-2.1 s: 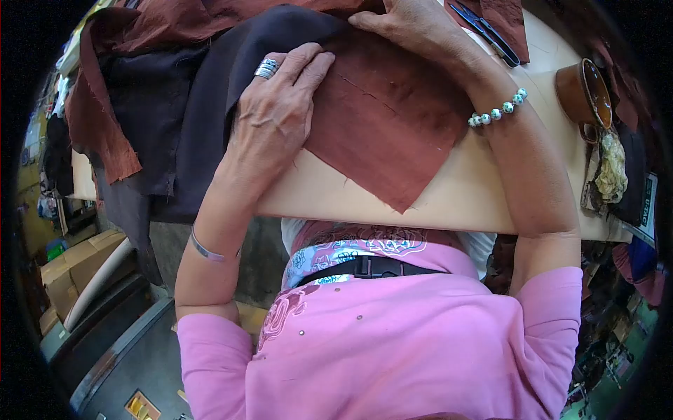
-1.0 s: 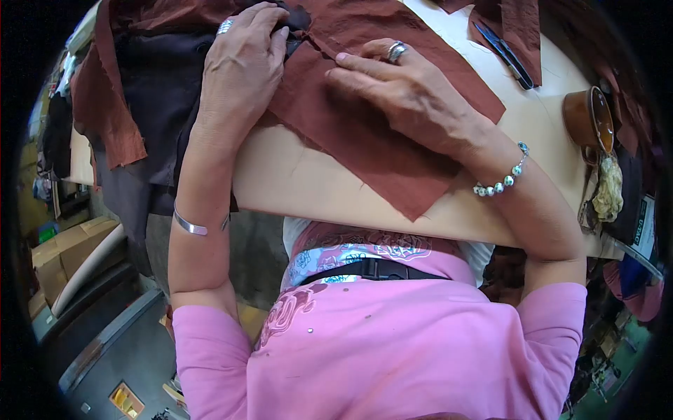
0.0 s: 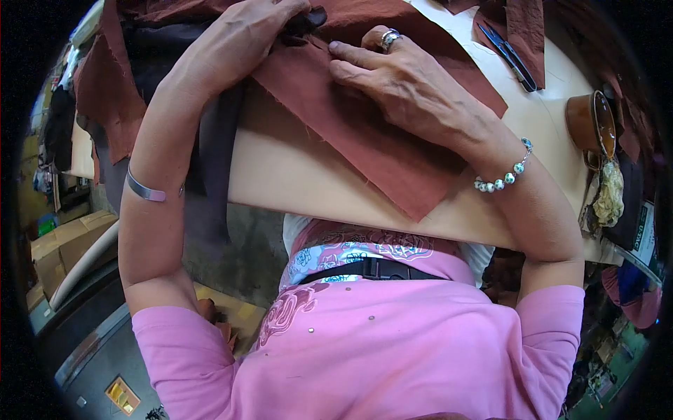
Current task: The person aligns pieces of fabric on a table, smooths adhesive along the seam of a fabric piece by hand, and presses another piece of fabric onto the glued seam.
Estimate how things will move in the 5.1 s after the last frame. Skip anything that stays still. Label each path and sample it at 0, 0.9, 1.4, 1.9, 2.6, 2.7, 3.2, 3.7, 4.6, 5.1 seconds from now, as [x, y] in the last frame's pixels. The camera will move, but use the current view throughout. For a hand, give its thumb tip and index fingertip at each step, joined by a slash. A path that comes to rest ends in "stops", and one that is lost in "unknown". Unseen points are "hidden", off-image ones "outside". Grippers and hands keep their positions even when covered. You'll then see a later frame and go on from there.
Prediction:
rust-brown garment piece with dark lining and zipper: [289, 73] [291, 69] [303, 70] [292, 54] [248, 42] [250, 41] [222, 90] [236, 93] [266, 71] [309, 89]
left hand: [274, 27]/[303, 10] [288, 22]/[292, 9] [302, 29]/[297, 12] [299, 33]/[303, 27] [303, 36]/[327, 76] [316, 51]/[328, 79] [379, 182]/[376, 155] [387, 277]/[388, 255] outside [214, 170]/[182, 141]
right hand: [374, 85]/[341, 69] [353, 77]/[319, 52] [449, 177]/[441, 154] [494, 109]/[462, 76] outside outside outside [319, 93]/[277, 46] [367, 42]/[250, 13] [391, 183]/[348, 140]

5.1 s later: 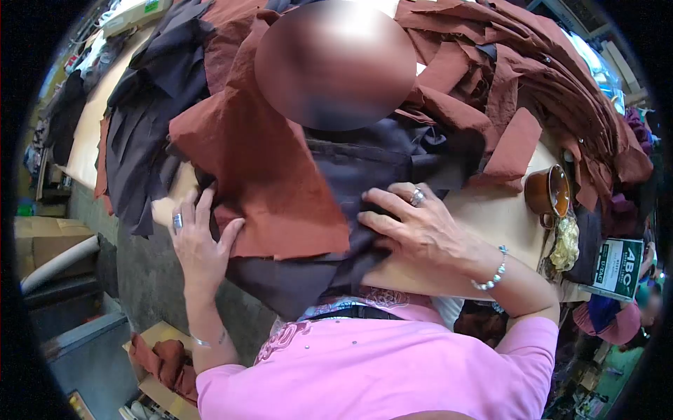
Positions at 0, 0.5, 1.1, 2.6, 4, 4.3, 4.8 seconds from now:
rust-brown garment piece with dark lining and zipper: [331, 173] [340, 81] [354, 93] [352, 158] [399, 72] [449, 111] [526, 74]
left hand: [236, 224]/[211, 191] [99, 66]/[101, 38] [320, 58]/[327, 20] [211, 110]/[217, 87] [234, 50]/[227, 31] [174, 113]/[172, 80] unknown
right hand: [385, 252]/[359, 219] [518, 33]/[518, 23] [436, 165]/[446, 108] [419, 243]/[398, 202] [537, 89]/[546, 69] [607, 126]/[610, 68] unknown

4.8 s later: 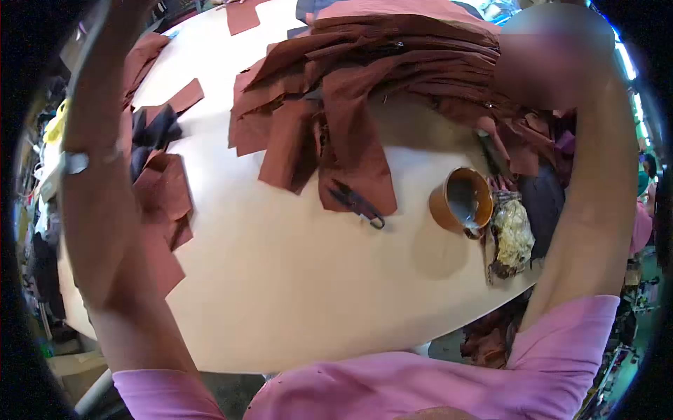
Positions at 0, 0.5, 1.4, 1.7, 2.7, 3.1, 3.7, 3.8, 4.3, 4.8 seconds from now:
rust-brown garment piece with dark lining and zipper: [364, 93] [416, 41] [323, 68] [323, 68] hidden hidden hidden hidden hidden hidden
rust-brown garment piece with dark lining: [147, 210] [147, 210] [106, 251] [101, 258] [183, 360] [192, 335] [193, 322] [192, 325] [193, 320] [198, 320]
right hand: outside [513, 68]/[512, 46] unknown

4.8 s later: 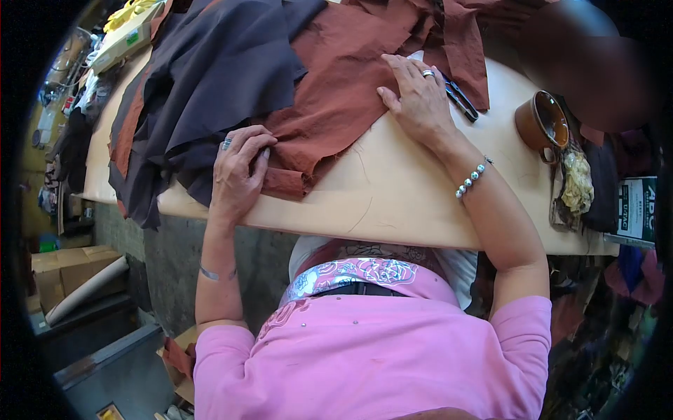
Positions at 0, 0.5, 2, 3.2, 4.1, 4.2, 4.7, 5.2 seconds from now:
rust-brown garment piece with dark lining: [284, 84] [285, 81] [303, 94] [344, 99] [342, 97] [339, 95] [304, 98] [298, 80]
left hand: [264, 150]/[270, 139] [265, 150]/[270, 139] [288, 110]/[291, 95] [298, 93]/[300, 84] [448, 104]/[428, 93] [430, 86]/[413, 82] [401, 79]/[399, 81] [312, 154]/[323, 139]
right hand: [382, 89]/[388, 55] [380, 89]/[380, 58] [389, 138]/[376, 75] [453, 123]/[480, 69] [431, 192]/[418, 158] [431, 193]/[418, 159] [383, 127]/[393, 92] [351, 66]/[353, 78]

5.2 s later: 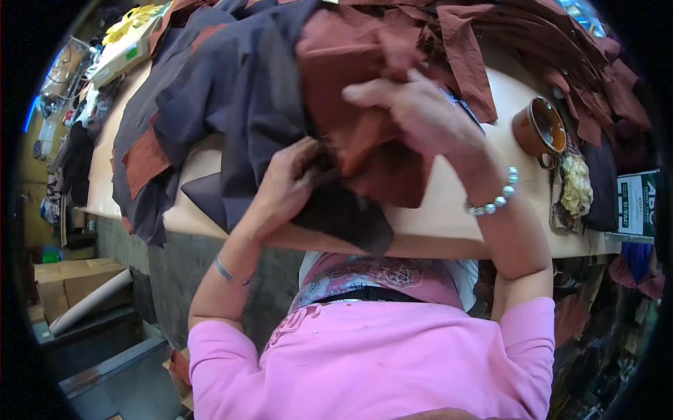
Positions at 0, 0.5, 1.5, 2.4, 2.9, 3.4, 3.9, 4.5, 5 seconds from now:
rust-brown garment piece with dark lining: [300, 100] [314, 83] [292, 105] [330, 87] [335, 87] [333, 90] [340, 111] [354, 89] [362, 93]
left hand: [316, 171]/[326, 157] [343, 148]/[342, 138] [219, 110]/[223, 96] [334, 89]/[330, 67] [351, 77]/[350, 59] [325, 81]/[326, 65] [300, 78]/[307, 69] [313, 48]/[314, 44] [358, 105]/[366, 79]
right hand: [352, 87]/[354, 97] [397, 48]/[385, 50] [457, 57]/[438, 26] [401, 78]/[394, 74] [415, 81]/[408, 73] [407, 74]/[406, 57] [393, 79]/[408, 62] [398, 81]/[417, 41] [426, 58]/[433, 41]

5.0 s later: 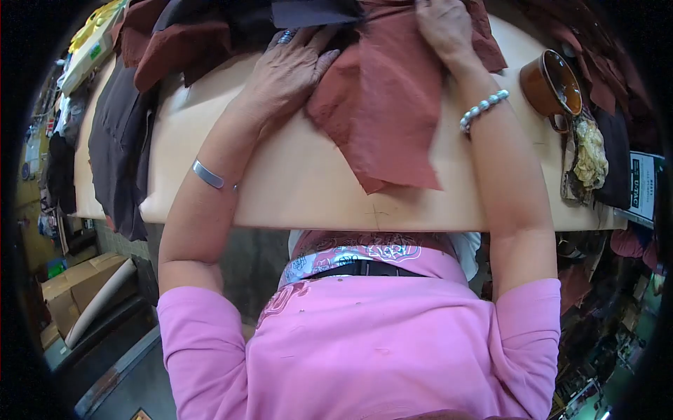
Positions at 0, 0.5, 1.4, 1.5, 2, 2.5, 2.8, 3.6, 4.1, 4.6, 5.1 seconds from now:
rust-brown garment piece with dark lining: [336, 42] [344, 49] [350, 51] [348, 53] [346, 71] [355, 81] [356, 84] [359, 92] [357, 94] [363, 94] [363, 85]
left hand: [332, 56]/[339, 26] [341, 59]/[339, 32] [381, 101]/[365, 47] [377, 105]/[373, 59] [365, 165]/[397, 145] [362, 170]/[397, 151] [362, 175]/[401, 154] [363, 185]/[393, 168] [365, 185]/[396, 152] [367, 165]/[404, 139] [365, 136]/[396, 120]
right hand: [413, 0]/outside [421, 11]/outside [421, 46]/outside [425, 49]/outside [442, 108]/[435, 52] [445, 147]/[453, 84] [446, 157]/[457, 99] [446, 171]/[455, 111] [451, 124]/[453, 67] [454, 126]/[453, 71] [450, 98]/[452, 40]

